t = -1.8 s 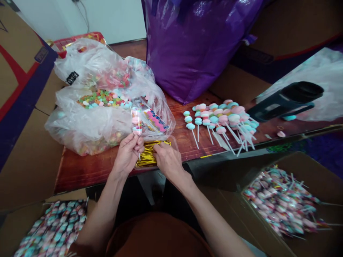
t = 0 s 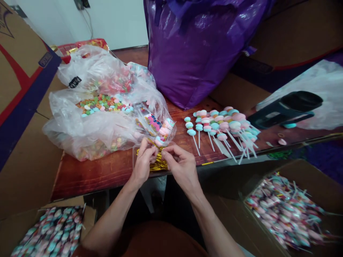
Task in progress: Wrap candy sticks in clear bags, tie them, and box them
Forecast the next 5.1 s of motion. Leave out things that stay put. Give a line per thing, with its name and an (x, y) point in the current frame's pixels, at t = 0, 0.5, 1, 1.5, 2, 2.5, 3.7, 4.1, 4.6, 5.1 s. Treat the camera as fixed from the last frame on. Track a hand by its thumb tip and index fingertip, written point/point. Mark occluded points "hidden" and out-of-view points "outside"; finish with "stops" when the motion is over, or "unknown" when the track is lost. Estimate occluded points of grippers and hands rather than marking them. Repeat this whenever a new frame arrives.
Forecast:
bagged pastel marshmallow stick: (164, 133) (173, 137) (177, 140) (172, 136) (175, 160) (197, 147) hidden hidden hidden hidden
clear printed candy bag: hidden hidden hidden hidden hidden hidden (151, 116) (187, 141) (186, 148) (189, 147)
gold twist tie: (160, 149) (164, 152) (169, 155) (171, 157) (194, 153) (198, 161) hidden hidden hidden hidden
left hand: (157, 148)/(155, 148) (166, 146)/(161, 151) (172, 151)/(170, 155) (173, 150)/(167, 151) (173, 139)/(189, 151) (200, 154)/(201, 168) (150, 110)/(149, 113) (187, 137)/(181, 139) (178, 139)/(177, 138) (183, 137)/(177, 141)
right hand: (163, 152)/(161, 156) (165, 152)/(167, 155) (171, 154)/(169, 153) (176, 156)/(167, 152) (190, 152)/(188, 157) (204, 162)/(197, 162) (263, 174)/(263, 172) (192, 144)/(187, 143) (196, 147)/(191, 152) (204, 145)/(200, 159)

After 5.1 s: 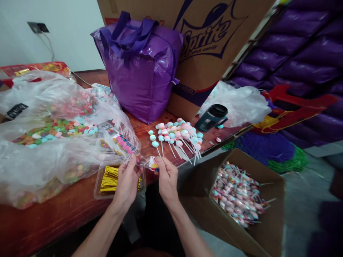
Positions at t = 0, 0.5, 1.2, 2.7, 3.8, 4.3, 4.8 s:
pink, white and blue marshmallow stick: (166, 133) (166, 133) (163, 154) (142, 164) (128, 151) (133, 153) (120, 154)
clear printed candy bag: (147, 162) (137, 151) (128, 149) (128, 154) (128, 151) (133, 153) (120, 154)
left hand: (138, 155)/(137, 158) (129, 144)/(127, 149) (122, 144)/(119, 148) (135, 152)/(134, 153) (136, 156)/(136, 156) (144, 163)/(145, 161) (132, 167)/(138, 161)
right hand: (158, 157)/(158, 171) (167, 147)/(166, 147) (174, 171)/(173, 171) (158, 173)/(155, 172) (145, 170)/(146, 166) (149, 165)/(149, 162) unknown

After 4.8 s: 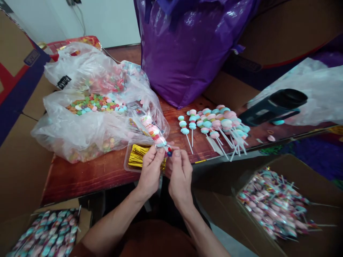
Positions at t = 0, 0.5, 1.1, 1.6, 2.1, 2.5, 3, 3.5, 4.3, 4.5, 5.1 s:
pink, white and blue marshmallow stick: (154, 133) (140, 141) (124, 140) (129, 134) (131, 131) (135, 128) (139, 124) (134, 119) (166, 131) (169, 131) (172, 135)
clear printed candy bag: (154, 133) (140, 141) (124, 140) (129, 134) (131, 131) (135, 128) (139, 124) (134, 119) (166, 131) (169, 131) (172, 135)
gold twist tie: hidden hidden hidden hidden (148, 144) (148, 144) (148, 145) (143, 147) (158, 146) (156, 144) (160, 146)
left hand: (166, 148)/(172, 143) (145, 158)/(150, 151) (127, 154)/(129, 148) (131, 148)/(129, 144) (133, 144)/(127, 143) (136, 139)/(131, 141) (141, 137)/(135, 138) (138, 135)/(131, 136) (157, 145)/(155, 148) (159, 145)/(159, 147) (165, 146)/(159, 152)

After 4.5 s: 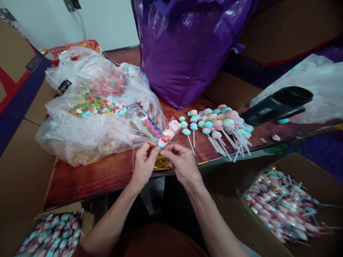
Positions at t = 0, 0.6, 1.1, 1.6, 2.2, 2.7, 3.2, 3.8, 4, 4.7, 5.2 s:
pink, white and blue marshmallow stick: (169, 133) (172, 138) (181, 142) (177, 136) (207, 149) (244, 161) hidden hidden hidden hidden hidden
clear printed candy bag: (169, 133) (172, 138) (181, 142) (177, 136) (207, 149) (244, 161) hidden hidden hidden hidden hidden
clear printed candy bag: hidden hidden hidden hidden hidden hidden (154, 125) (167, 127) (196, 130) (191, 145) (173, 133)
gold twist tie: (156, 146) (160, 149) (170, 158) (175, 155) (212, 169) (255, 194) hidden hidden hidden hidden hidden
left hand: (160, 147)/(159, 150) (165, 149)/(159, 154) (173, 152)/(168, 158) (178, 154)/(170, 154) (210, 149)/(213, 163) (276, 191)/(256, 187) (155, 121)/(155, 120) (173, 124)/(171, 128) (206, 145)/(205, 146) (193, 140)/(185, 143) (167, 124)/(161, 129)
right hand: (158, 151)/(164, 154) (165, 154)/(168, 158) (171, 157)/(171, 158) (181, 158)/(176, 156) (215, 166)/(210, 170) (257, 195)/(244, 188) (306, 204)/(300, 207) (217, 171)/(211, 162) (208, 150)/(203, 145) (206, 145)/(202, 160) (197, 132)/(195, 134)

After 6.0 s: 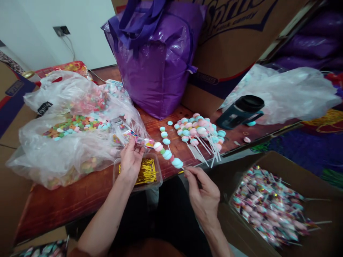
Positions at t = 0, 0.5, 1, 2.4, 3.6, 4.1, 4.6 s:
pastel marshmallow stick: (167, 154) (163, 156) (160, 156) (158, 143) (114, 141) (134, 140) (162, 144)
clear printed candy bag: (140, 140) (144, 143) (146, 146) (158, 143) (113, 141) (134, 140) (162, 144)
gold twist tie: hidden hidden hidden hidden hidden (139, 159) (150, 155)
left hand: (134, 135)/(134, 138) (143, 137)/(142, 140) (148, 139)/(145, 139) (166, 151)/(166, 154) (117, 152)/(115, 158) (134, 153)/(132, 154) (155, 158)/(153, 160)
right hand: (187, 171)/(183, 172) (182, 170)/(179, 172) (177, 172)/(173, 176) (166, 162)/(165, 174) (139, 162)/(136, 164) (145, 161)/(145, 166) (155, 158)/(159, 167)

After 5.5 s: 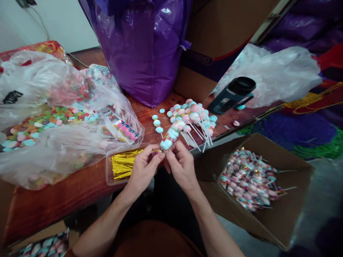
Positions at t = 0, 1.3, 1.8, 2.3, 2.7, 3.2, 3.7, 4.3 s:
pastel marshmallow stick: (173, 133) (180, 138) hidden hidden hidden hidden hidden hidden
blue marshmallow stick: (157, 124) (157, 124) (157, 124) (158, 126) (163, 129) (162, 130) (161, 130) (159, 130)
clear printed candy bag: (173, 133) (180, 138) hidden hidden hidden hidden hidden hidden
gold twist tie: (162, 151) (184, 161) hidden hidden hidden hidden hidden hidden
single blue marshmallow: (162, 111) (162, 111) (162, 111) (164, 112) (158, 119) (157, 122) stops
left hand: (165, 151)/(164, 152) (191, 160)/(189, 164) (161, 104)/(163, 104) (163, 111)/(164, 110) (157, 120)/(161, 119) (155, 120)/(159, 122) (158, 122)/(161, 123) (156, 124)/(161, 125)
right hand: (164, 150)/(167, 157) (185, 166)/(178, 167) (239, 165)/(232, 163) (163, 139)/(162, 140) (172, 143)/(167, 144) (171, 143)/(166, 144) (169, 142)/(165, 145) (166, 140)/(163, 144)

